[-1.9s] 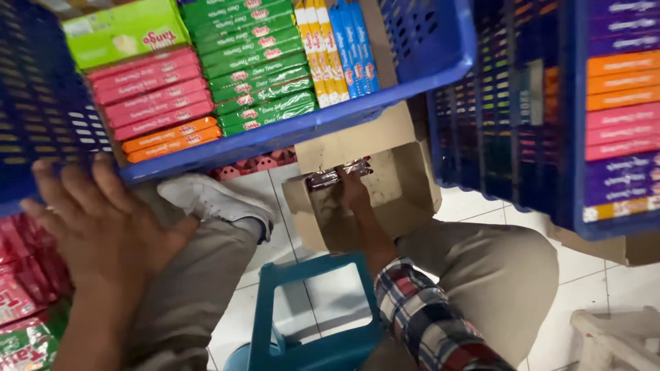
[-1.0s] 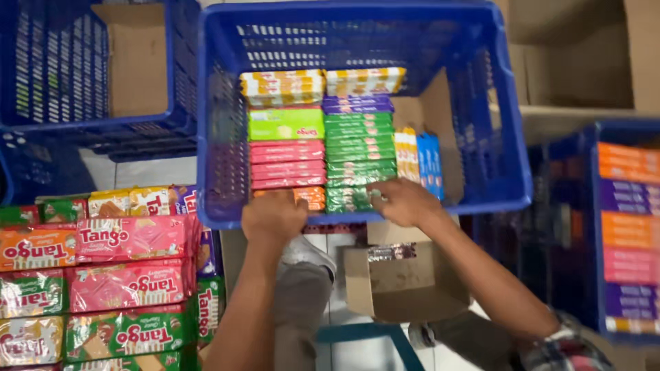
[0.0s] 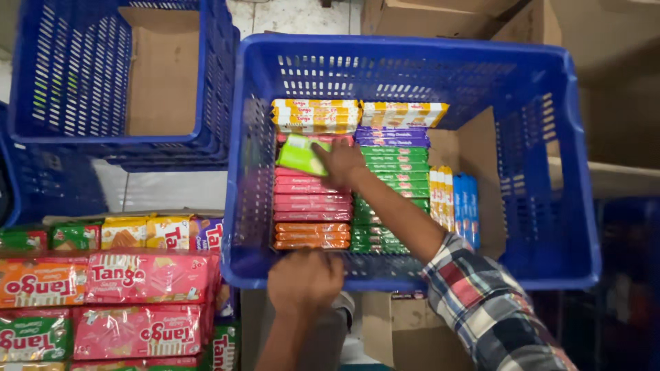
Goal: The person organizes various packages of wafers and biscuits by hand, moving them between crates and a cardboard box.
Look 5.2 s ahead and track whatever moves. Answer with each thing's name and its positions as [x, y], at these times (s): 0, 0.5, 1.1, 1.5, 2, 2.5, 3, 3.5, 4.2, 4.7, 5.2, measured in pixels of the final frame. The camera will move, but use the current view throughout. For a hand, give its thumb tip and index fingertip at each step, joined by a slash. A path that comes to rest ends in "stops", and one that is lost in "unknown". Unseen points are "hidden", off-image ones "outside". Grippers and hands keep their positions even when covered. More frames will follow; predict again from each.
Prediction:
lime green wafer pack: [311, 157] [441, 179] [475, 370] [426, 318] [399, 306] [402, 303] [412, 309] stops
single yellow-white wafer pack: [403, 114] [403, 114] [403, 114] [403, 114] [403, 114] [403, 114] [403, 114] [403, 114] [410, 112] [423, 123] [572, 318]
left hand: [333, 258]/[318, 268] [328, 251]/[319, 261] [338, 258]/[321, 255] outside outside outside/[400, 368] outside/[398, 357] [397, 335]/[391, 327] [406, 263]/[393, 269] [399, 253]/[382, 260] [401, 273]/[385, 256]
right hand: [318, 188]/[311, 148] [461, 221]/[447, 177] outside [442, 335]/[432, 320] [414, 306]/[410, 304] [412, 333]/[418, 303] [442, 347]/[439, 331] outside/[478, 354] [414, 131]/[411, 105] [437, 132]/[433, 128] outside

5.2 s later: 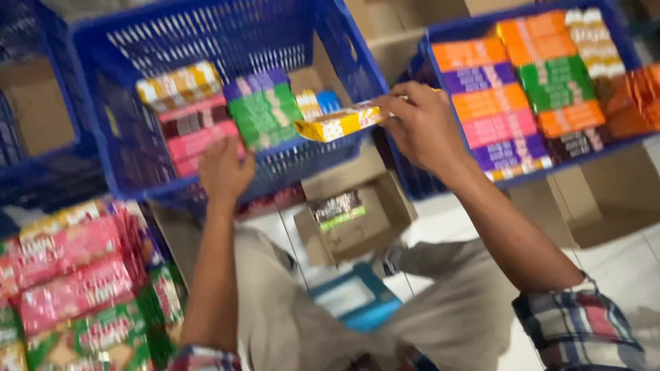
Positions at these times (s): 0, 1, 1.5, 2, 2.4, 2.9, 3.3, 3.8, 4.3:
single yellow-white wafer pack: [356, 120] [346, 227] [339, 226] [336, 226] [343, 220] stops
bunch of yellow-white wafer packs: [179, 86] [179, 86] [179, 86] [179, 86] [179, 86] [179, 86] [179, 89] [214, 94] [315, 170]
left hand: [253, 154]/[237, 147] [386, 320]/[364, 316] [389, 321]/[365, 319] [384, 313]/[363, 317] [309, 210]/[292, 201] [235, 157]/[228, 168] [233, 154]/[227, 167] [230, 159]/[226, 174] [329, 204]/[303, 144]
right hand: [387, 124]/[382, 114] [353, 223]/[353, 223] [340, 228]/[334, 213] [341, 222]/[335, 213] [377, 217]/[369, 206] [218, 96]/[204, 78] [203, 95]/[181, 78] [238, 107]/[222, 75] [352, 187]/[328, 149]

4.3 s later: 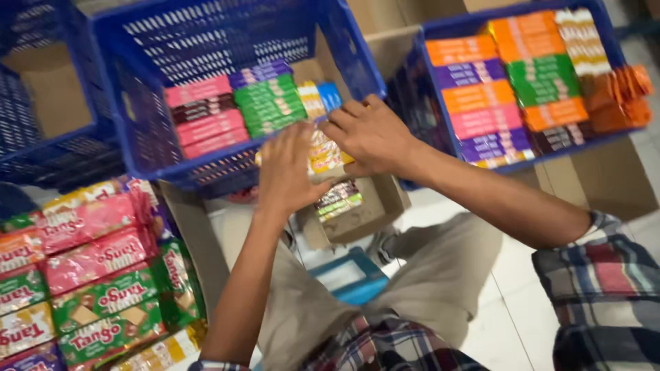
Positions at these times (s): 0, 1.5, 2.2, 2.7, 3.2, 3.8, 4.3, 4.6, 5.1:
single yellow-white wafer pack: [340, 212] hidden hidden hidden [364, 211] [344, 222] [344, 226] [344, 229] hidden
bunch of yellow-white wafer packs: [318, 153] [350, 220] [346, 216] [342, 221] [363, 201] [338, 213] stops
left hand: [329, 183]/[308, 127] [355, 226]/[351, 213] [345, 213]/[345, 211] [368, 228]/[369, 220] [390, 201]/[383, 209] [371, 229]/[367, 231] [370, 221]/[365, 217] [364, 230]/[363, 226] [342, 221]/[363, 221]
right hand: [349, 167]/[329, 132] [458, 223]/[466, 207] [460, 222]/[469, 210] [460, 247]/[469, 234] [459, 262]/[471, 251] [448, 266]/[457, 248] [440, 270]/[446, 253] [438, 271]/[446, 254] [441, 276]/[448, 260]

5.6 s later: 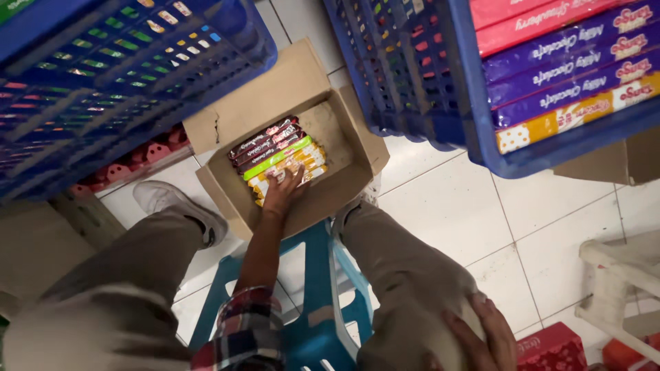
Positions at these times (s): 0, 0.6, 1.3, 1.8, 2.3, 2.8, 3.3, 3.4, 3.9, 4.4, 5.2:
bunch of yellow Tango packs: outside outside outside outside [189, 14] [189, 8] outside outside outside [320, 264] [322, 147]
left hand: [299, 188]/[313, 181] [306, 207]/[310, 188] outside [4, 131]/[26, 158] outside outside outside outside outside [330, 317]/[288, 226] [309, 258]/[295, 235]
right hand: [429, 353]/[449, 317] [478, 336]/[510, 307] [346, 267]/[373, 229] outside outside outside outside outside unknown

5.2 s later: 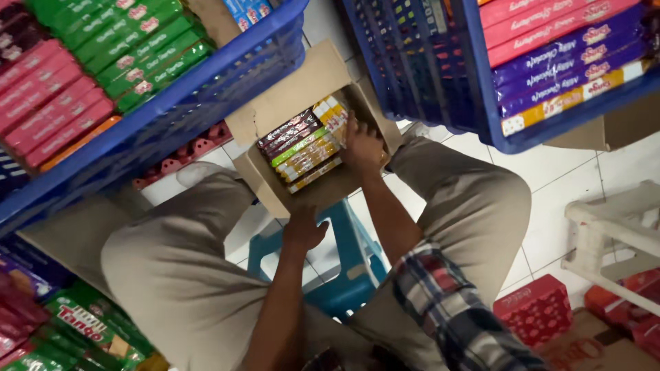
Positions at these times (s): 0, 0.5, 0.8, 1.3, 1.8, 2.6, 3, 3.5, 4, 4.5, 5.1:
bunch of blue wafer packs: [247, 11] [247, 11] [247, 11] [247, 11] [247, 11] [247, 11] outside [229, 3] outside hidden [356, 157]
left hand: [333, 223]/[318, 205] [323, 235]/[313, 218] [323, 235]/[309, 222] [336, 230]/[327, 210] [305, 248]/[303, 223] [85, 127]/[90, 110] outside outside outside unknown
right hand: [338, 154]/[352, 112] [336, 143]/[342, 110] [337, 143]/[347, 115] [324, 173]/[322, 161] [268, 175]/[255, 152] [165, 66]/[217, 59] [148, 67]/[180, 55] [143, 70]/[162, 54] [143, 66]/[163, 44] outside [345, 187]/[373, 133]

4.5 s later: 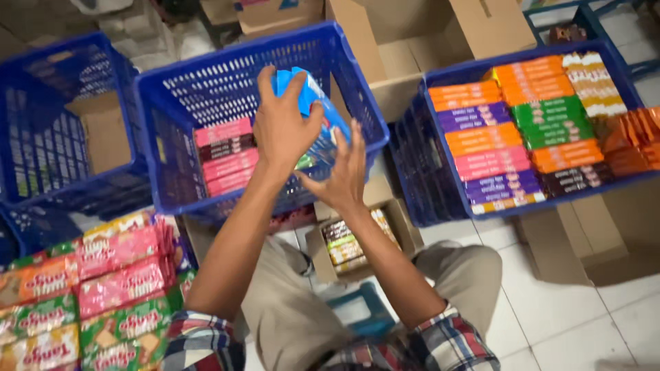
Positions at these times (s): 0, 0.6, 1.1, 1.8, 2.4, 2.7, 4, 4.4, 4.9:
bunch of blue wafer packs: [312, 111] [398, 231] [387, 227] [392, 222] [384, 221] stops
bunch of green wafer packs: [303, 161] [303, 161] [303, 161] [303, 161] [303, 161] [293, 173] [295, 176] [260, 139] [310, 185]
left hand: [314, 108]/[305, 79] [330, 269]/[333, 247] [342, 266]/[337, 253] [342, 264]/[338, 258] [314, 214]/[318, 209] [309, 147]/[310, 147] [295, 174]/[306, 159] [262, 158]/[263, 116] [308, 225]/[307, 168]
right hand: [299, 172]/[338, 132] [389, 251]/[410, 220] [382, 238]/[395, 211] [369, 204]/[375, 195] [337, 153]/[340, 154] [334, 157]/[338, 159] [336, 155]/[337, 155] [333, 149]/[330, 144] [329, 238]/[321, 151]

